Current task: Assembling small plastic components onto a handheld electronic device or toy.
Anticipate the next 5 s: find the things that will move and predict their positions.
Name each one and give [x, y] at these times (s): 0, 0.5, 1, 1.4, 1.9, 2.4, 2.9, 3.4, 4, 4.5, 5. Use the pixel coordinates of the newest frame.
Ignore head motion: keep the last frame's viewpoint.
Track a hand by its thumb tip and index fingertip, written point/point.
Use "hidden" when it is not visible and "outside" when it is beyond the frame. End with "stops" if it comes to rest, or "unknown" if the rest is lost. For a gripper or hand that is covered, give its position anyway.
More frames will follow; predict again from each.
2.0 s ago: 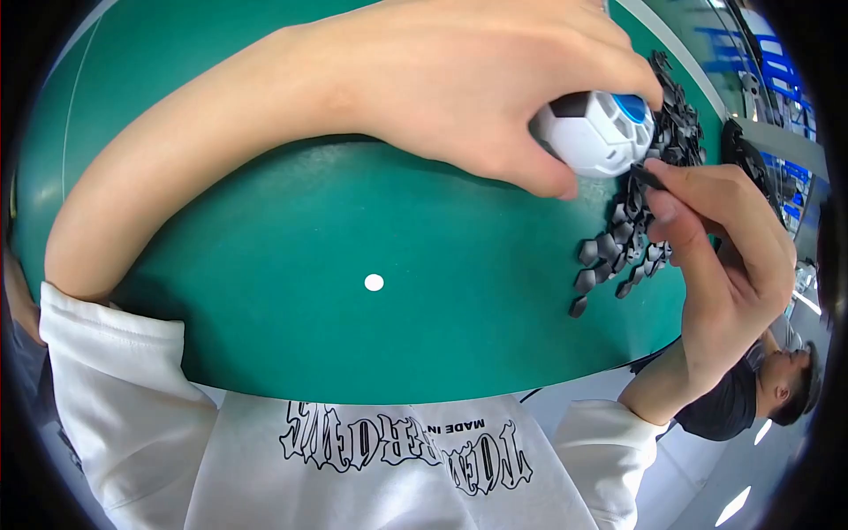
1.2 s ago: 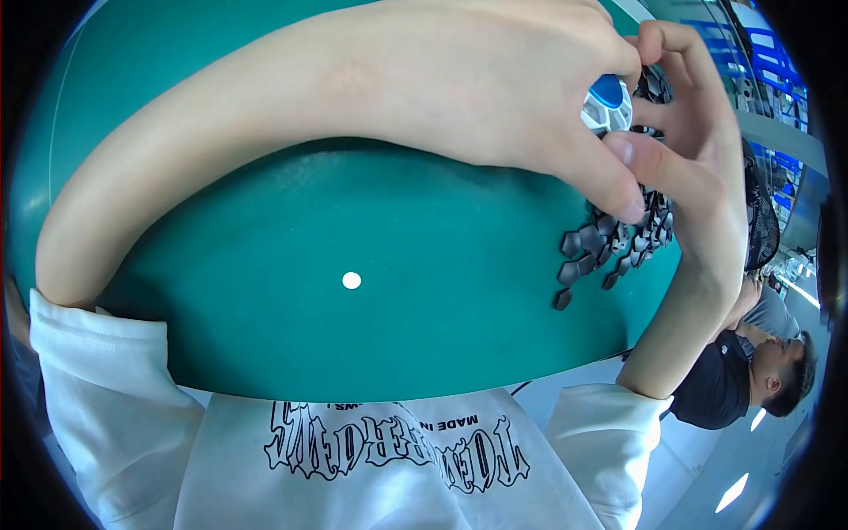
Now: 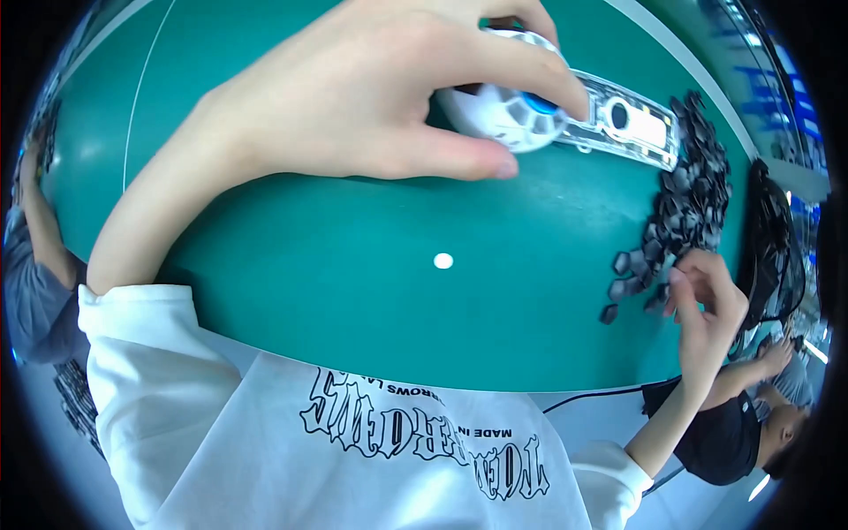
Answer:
white soccer-ball handheld fan: [563, 109] [581, 94] [611, 117] [566, 124] [559, 91] [575, 94] [572, 96] [565, 106] [613, 134] [600, 139] [602, 130]
black pentagon plastic piece: [676, 268] [584, 128] [568, 153] [527, 160] hidden hidden hidden hidden hidden hidden hidden
black pentagon plastic piece: hidden hidden hidden hidden hidden hidden hidden hidden [700, 193] [598, 121] [601, 116]
left hand: [483, 146]/[598, 108] [532, 157]/[605, 55] [562, 145]/[614, 59] [509, 141]/[559, 56] [531, 118]/[556, 38] [523, 119]/[572, 26] [536, 134]/[559, 43] [521, 132]/[557, 38] [576, 114]/[652, 26] [573, 160]/[634, 63] [588, 142]/[608, 53]
right hand: [668, 273]/[680, 260] [602, 148]/[606, 126] [577, 129]/[623, 15] [529, 150]/[545, 21] [572, 92]/outside [538, 116]/outside [540, 160]/outside [594, 199]/[669, 51] [709, 213]/[716, 196] [616, 130]/[626, 121] [614, 122]/[632, 124]

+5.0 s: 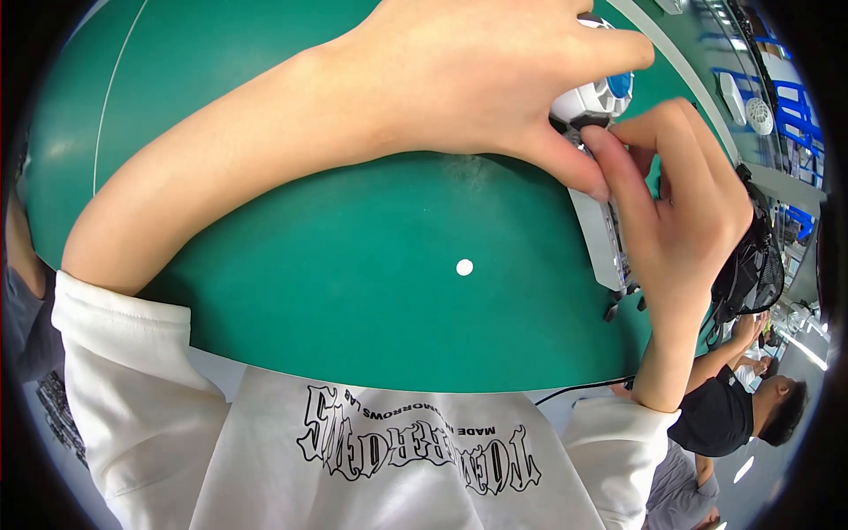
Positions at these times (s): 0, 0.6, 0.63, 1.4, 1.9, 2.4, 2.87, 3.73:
white soccer-ball handheld fan: [590, 139] [566, 143] [562, 140] [537, 130] outside hidden hidden hidden
black pentagon plastic piece: [588, 122] [554, 99] [549, 94] hidden hidden hidden hidden hidden
left hand: [572, 151]/[602, 49] [586, 132]/[562, 29] [579, 123]/[545, 20] [541, 115]/[509, 13] [508, 8]/outside unknown
right hand: [602, 129]/[626, 134] [541, 133]/[586, 71] [518, 126]/[572, 55] [500, 136]/outside outside [693, 449]/[660, 383] [668, 484]/[649, 435] [640, 492]/[638, 455]

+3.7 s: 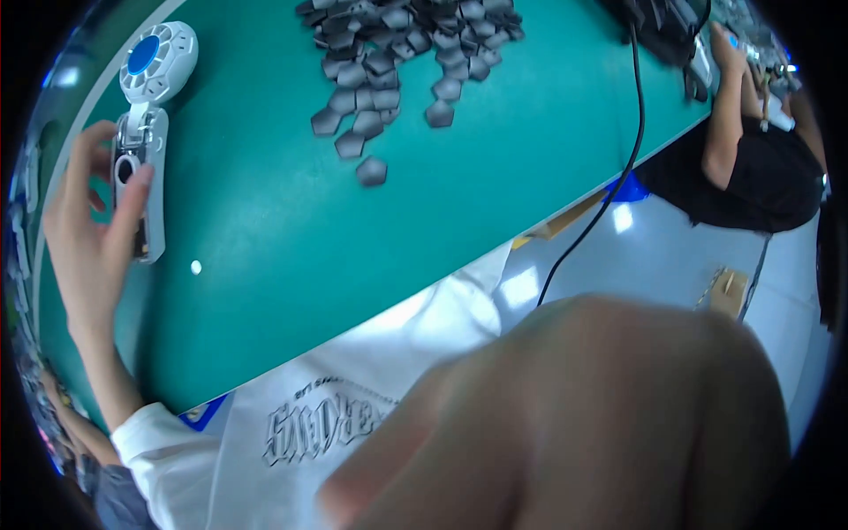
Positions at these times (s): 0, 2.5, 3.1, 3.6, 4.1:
white soccer-ball handheld fan: [146, 139] [143, 193] [104, 226] [71, 231] [84, 218]
black pentagon plastic piece: hidden [488, 71] [200, 79] [213, 63] [221, 57]
left hand: [143, 165]/[128, 118] [127, 123]/[122, 82] [144, 129]/[127, 60] [202, 84]/[190, 16] [184, 80]/[167, 59]
right hand: [651, 469]/[640, 370] [512, 75]/[506, 58] [215, 77]/[213, 64] [219, 55]/[225, 47] [230, 51]/[232, 42]

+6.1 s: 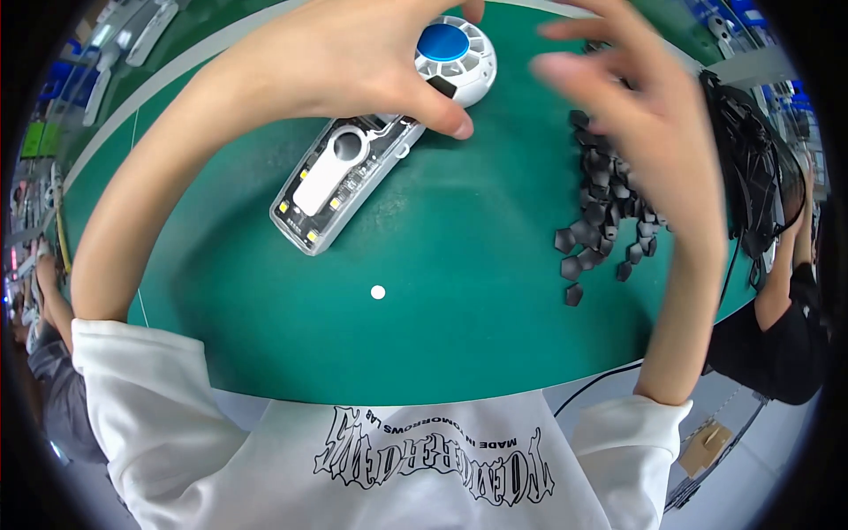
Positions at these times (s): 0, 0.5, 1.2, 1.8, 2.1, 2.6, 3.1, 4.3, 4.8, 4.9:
white soccer-ball handheld fan: [378, 132] [420, 103] [374, 164] [370, 161] [367, 141] [391, 131] [422, 125] [421, 133] [465, 99] [529, 46]
left hand: [460, 120]/[431, 42] [446, 114]/[432, 47] [453, 70]/[441, 61] [489, 80]/[462, 75] [400, 35]/[396, 10] [381, 154]/[388, 80] [411, 170]/[407, 107] [404, 173]/[370, 150] [438, 145]/[423, 113] [427, 90]/[449, 44]
right hand: [529, 57]/[534, 7] [504, 101]/[494, 23] [438, 77]/[448, 29] [423, 75]/[427, 16] [452, 90]/[453, 6] [483, 114]/[464, 84] [434, 97]/[440, 93] [423, 108]/[438, 104] [505, 79]/[503, 77] [597, 72]/[580, 63]

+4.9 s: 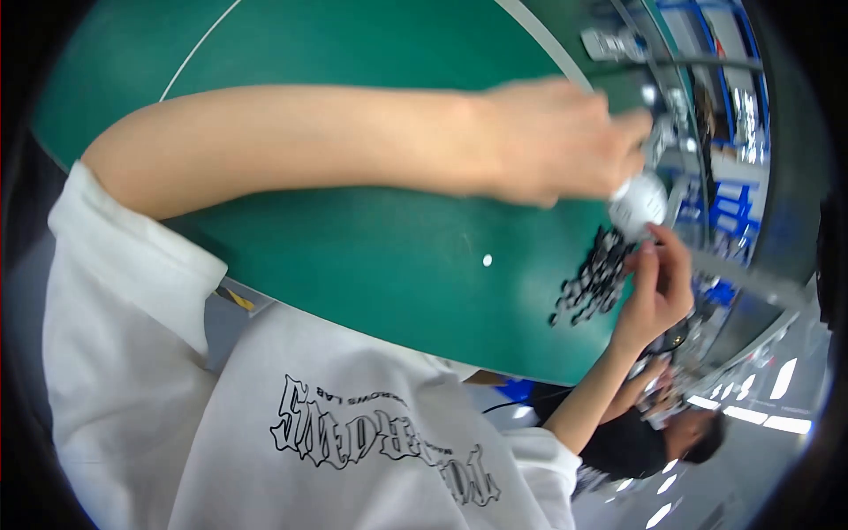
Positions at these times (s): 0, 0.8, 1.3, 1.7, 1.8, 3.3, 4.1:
white soccer-ball handheld fan: [629, 196] [619, 128] [618, 125] [577, 252] [586, 281] [587, 250] [551, 220]
left hand: [550, 161]/[586, 149] [593, 124]/[619, 100] [573, 103]/[620, 93] [518, 310]/[564, 245] [535, 339]/[572, 280] [522, 292]/[556, 250] [534, 235]/[537, 185]
right hand: [642, 229]/[638, 218] [554, 277]/[556, 270] [539, 292]/[547, 281] [544, 334]/[576, 306] [537, 346]/[567, 315] [577, 273]/[589, 281] [566, 289]/[566, 288]

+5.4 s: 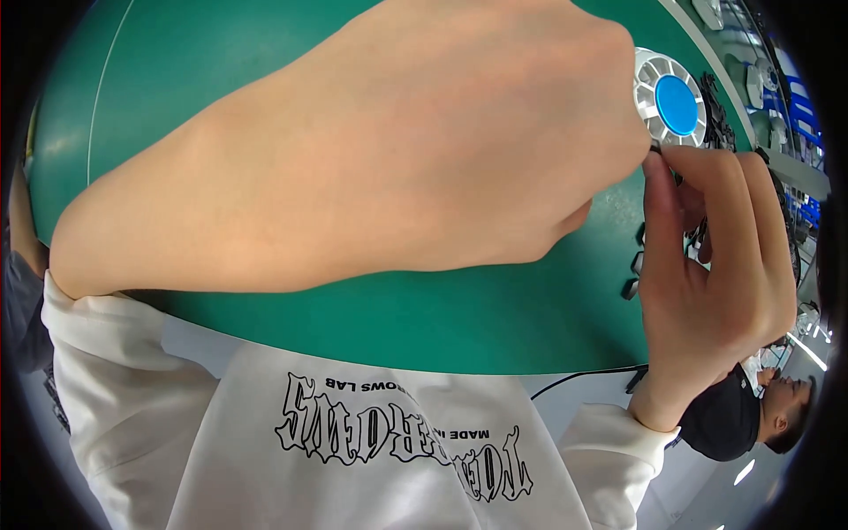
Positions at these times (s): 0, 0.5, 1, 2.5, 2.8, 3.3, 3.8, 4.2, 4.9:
white soccer-ball handheld fan: [659, 103] [601, 178] [554, 154] [607, 140] [644, 171] [668, 152] [637, 195] [615, 145] [593, 143]
black pentagon plastic piece: [655, 148] [665, 178] [623, 163] hidden hidden hidden hidden hidden hidden
black pentagon plastic piece: hidden hidden hidden [666, 238] [653, 217] [646, 179] [606, 230] [607, 166] [554, 117]
left hand: [494, 179]/[506, 103] [708, 198]/[692, 114] [616, 154]/[616, 73] [524, 134]/[646, 104] [603, 193]/[724, 149] [629, 193]/[655, 85] [560, 243]/[615, 150] [497, 162]/[561, 67] [430, 57]/outside
right hand: [668, 171]/[682, 161] [677, 186]/[720, 141] [588, 181]/[679, 99] [666, 249]/[676, 239] [660, 234]/[676, 230] [651, 180]/[712, 121] [600, 230]/[676, 134] [661, 241]/[682, 208] [625, 263]/[638, 242]

